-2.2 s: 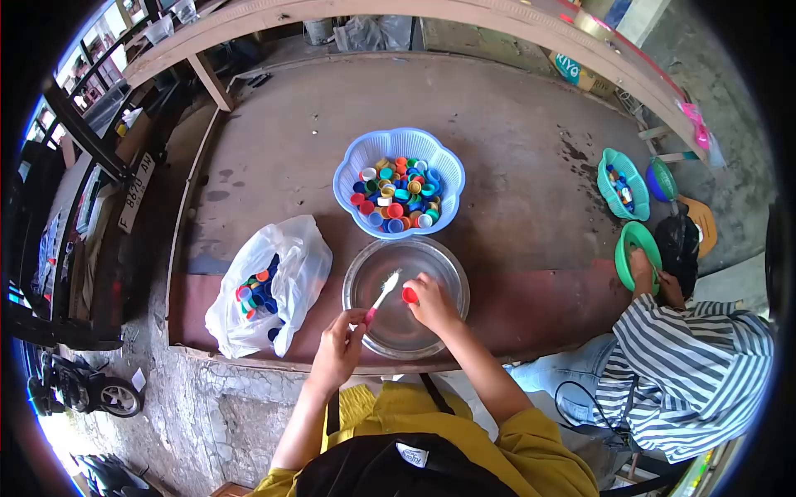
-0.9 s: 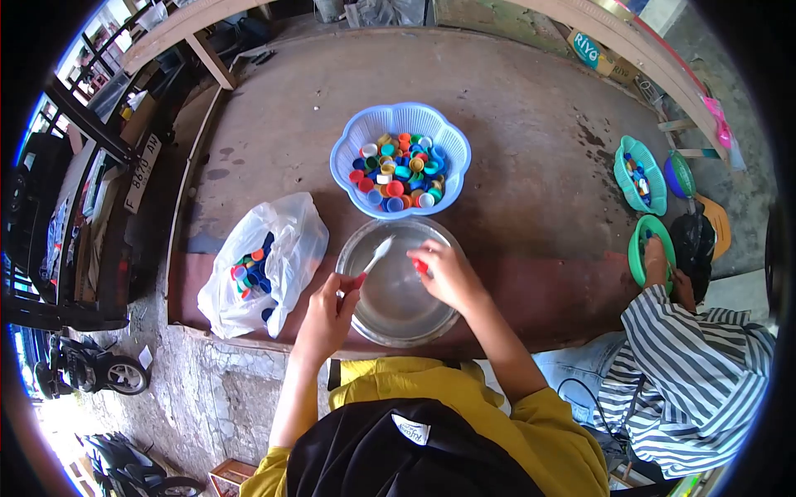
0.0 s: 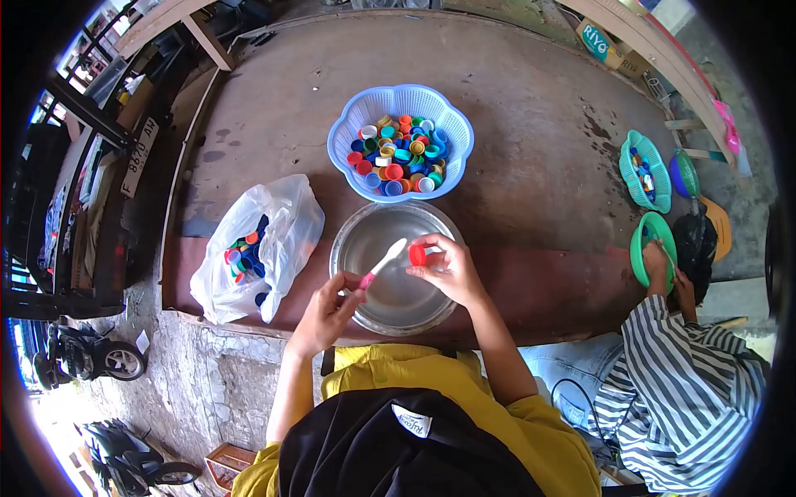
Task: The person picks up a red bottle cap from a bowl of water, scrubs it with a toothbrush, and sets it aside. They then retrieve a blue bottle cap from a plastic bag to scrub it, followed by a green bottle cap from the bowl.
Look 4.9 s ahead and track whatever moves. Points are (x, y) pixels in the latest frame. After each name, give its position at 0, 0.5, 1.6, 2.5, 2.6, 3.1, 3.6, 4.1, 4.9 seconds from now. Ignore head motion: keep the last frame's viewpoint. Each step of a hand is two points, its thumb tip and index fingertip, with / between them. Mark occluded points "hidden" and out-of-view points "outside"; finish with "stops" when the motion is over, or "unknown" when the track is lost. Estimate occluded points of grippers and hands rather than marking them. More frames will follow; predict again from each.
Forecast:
pink and white toothbrush: (374, 271) (384, 280) (389, 286) (385, 284) (388, 285) (378, 278) (378, 284) (383, 291) (375, 294)
red bottle cap: (418, 255) (415, 262) (421, 264) (420, 264) (418, 268) (413, 273) stops
left hand: (361, 292)/(363, 286) (372, 299)/(372, 289) (376, 302)/(373, 294) (376, 304)/(374, 296) (377, 303)/(375, 295) (367, 299)/(367, 290) (367, 307)/(367, 297) stops
right hand: (409, 271)/(413, 241) (424, 266)/(413, 244) (420, 273)/(419, 255) (413, 276)/(419, 258) (410, 280)/(417, 261) (407, 286)/(430, 244) (408, 289)/(442, 238) (411, 286)/(449, 238) (412, 290)/(448, 240)

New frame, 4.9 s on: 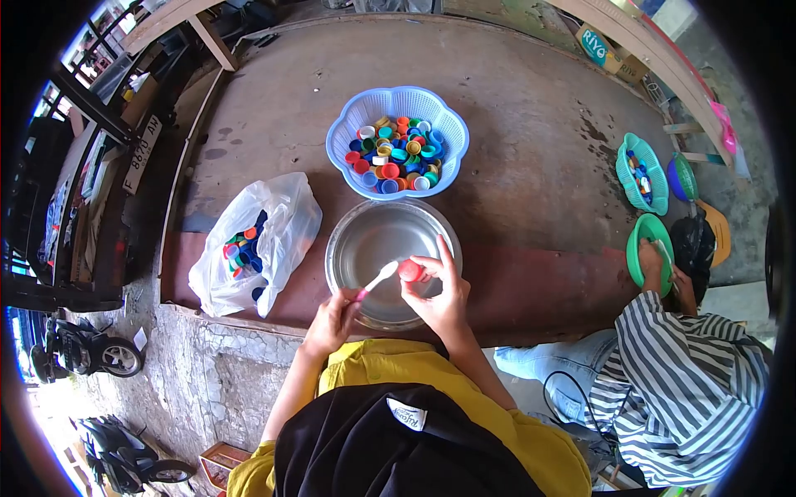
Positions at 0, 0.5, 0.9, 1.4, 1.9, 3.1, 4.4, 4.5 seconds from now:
pink and white toothbrush: (369, 288) (367, 286) (382, 292) (364, 278) (358, 275) (377, 290) stops
red bottle cap: (408, 270) (409, 271) (407, 272) (412, 273) (414, 262) (418, 275) (421, 271) (426, 263)
right hand: (405, 283)/(440, 234) (407, 286)/(438, 239) (406, 286)/(435, 236) (409, 285)/(439, 235) (408, 277)/(428, 236) (408, 286)/(429, 248) (414, 273)/(414, 263) (416, 269)/(413, 264)

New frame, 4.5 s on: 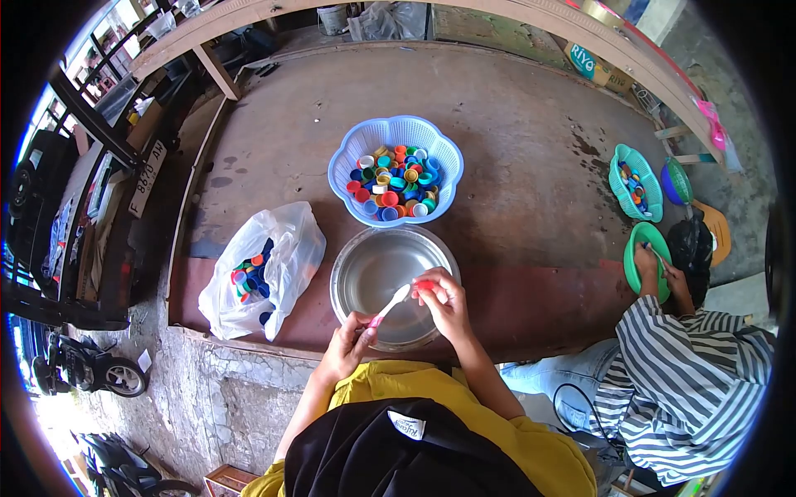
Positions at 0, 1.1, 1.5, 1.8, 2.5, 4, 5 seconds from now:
pink and white toothbrush: (382, 314) (389, 302) (389, 296) (388, 297) (371, 311) (387, 309) (370, 315)
red bottle cap: (425, 286) (400, 301) (406, 293) (411, 293) (432, 285) (424, 293) (428, 282)
left hand: (374, 330)/(374, 322) (377, 319)/(377, 311) (377, 312)/(378, 303) (372, 315)/(371, 308) (357, 327)/(358, 316) (372, 326)/(375, 316) (357, 329)/(357, 322)
right hand: (416, 292)/(413, 287) (402, 300)/(410, 258) (407, 290)/(410, 271) (410, 295)/(425, 242) (428, 288)/(448, 238) (414, 297)/(415, 257) (427, 279)/(432, 254)

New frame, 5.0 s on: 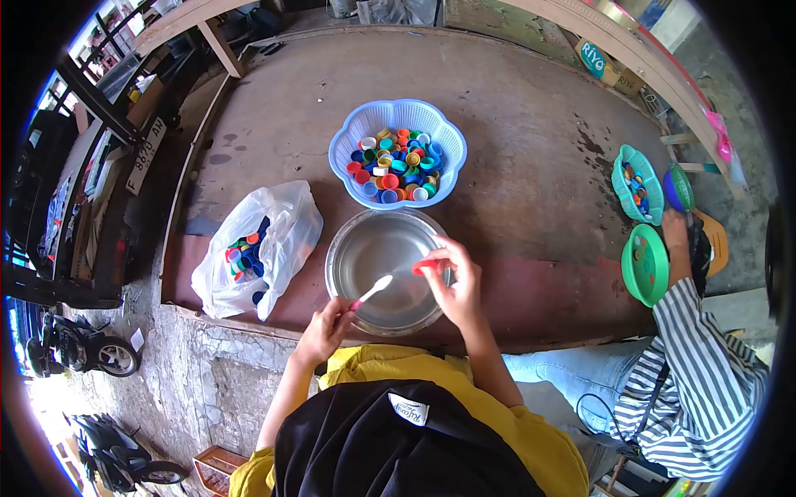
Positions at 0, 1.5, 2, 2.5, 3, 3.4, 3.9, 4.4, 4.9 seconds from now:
pink and white toothbrush: (364, 298) (391, 291) (295, 300) (217, 339) (191, 338) (208, 323) (245, 326) (313, 308) (340, 299)
red bottle cap: (425, 267) (414, 275) (439, 179) (433, 170) stops
orange bottle cap: (252, 239) (252, 239) (252, 239) (252, 239) (251, 243) (253, 250) (265, 191) (418, 280) (398, 279)
left hand: (351, 312)/(351, 305) (372, 306)/(371, 293) (297, 318)/(296, 315) (222, 351)/(225, 346) (194, 350)/(197, 345) (208, 335)/(208, 331) (244, 336)/(247, 330) (307, 327)/(305, 323) (336, 317)/(333, 313)
right hand: (425, 264)/(432, 238) (434, 244)/(406, 242) (443, 153)/(436, 151) (259, 255)/(256, 252) (251, 245)/(240, 230) (255, 256)/(246, 244) (271, 197)/(259, 187) (417, 288)/(417, 278) (402, 282)/(393, 272)

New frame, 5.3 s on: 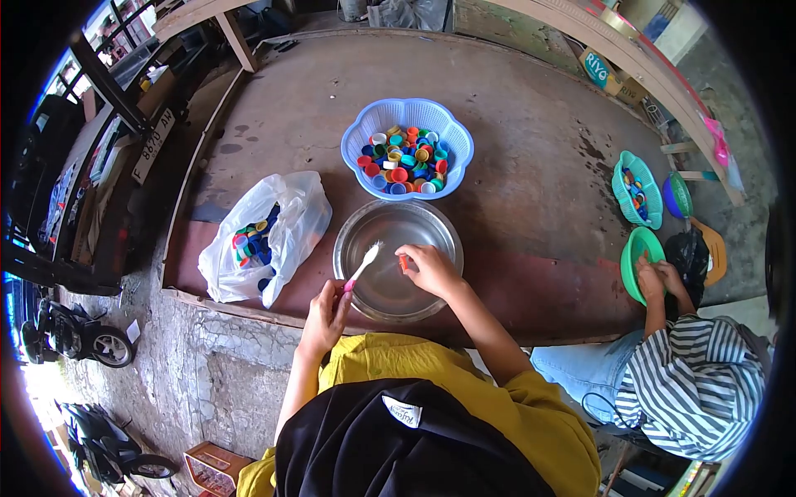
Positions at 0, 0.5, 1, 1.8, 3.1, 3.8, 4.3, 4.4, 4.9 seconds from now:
pink and white toothbrush: (356, 276) (363, 272) (365, 257) (375, 267) (372, 274) stops
orange bottle cap: (404, 262) (411, 236) (416, 241) (411, 252) (412, 256) (419, 262) stops
left hand: (349, 294)/(347, 289) (356, 289)/(356, 285) (356, 277)/(353, 271) (367, 283)/(365, 281) (365, 288)/(365, 288) stops
right hand: (405, 271)/(400, 256) (408, 253)/(407, 227) (416, 253)/(413, 226) (408, 264)/(431, 219) (416, 262)/(413, 250) (410, 263)/(414, 259) (414, 263)/(418, 255) (417, 262)/(419, 256) (419, 264)/(438, 234)

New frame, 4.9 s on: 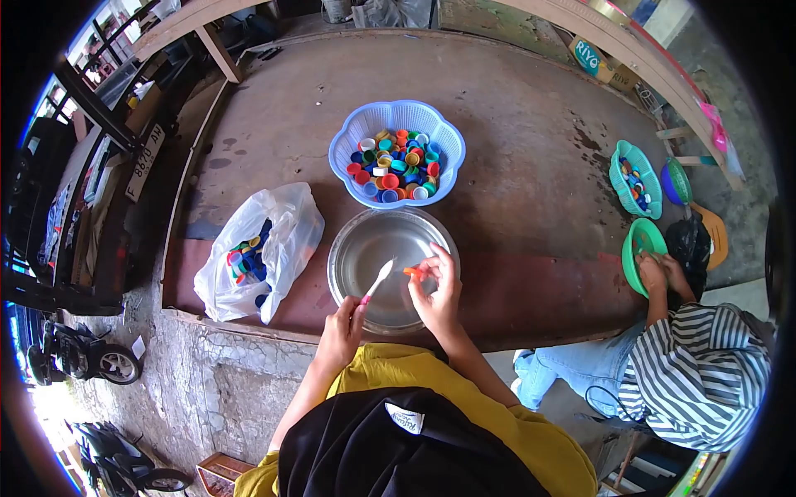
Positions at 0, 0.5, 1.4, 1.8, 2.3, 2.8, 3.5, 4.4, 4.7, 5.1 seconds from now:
right hand: (413, 275)/(431, 244) (413, 274)/(427, 244) (406, 277)/(420, 245) (408, 280)/(418, 241) (407, 282)/(412, 243) (413, 282)/(420, 244) (422, 273)/(427, 243) (420, 278)/(419, 248) (416, 282)/(417, 249) (417, 269)/(425, 244)

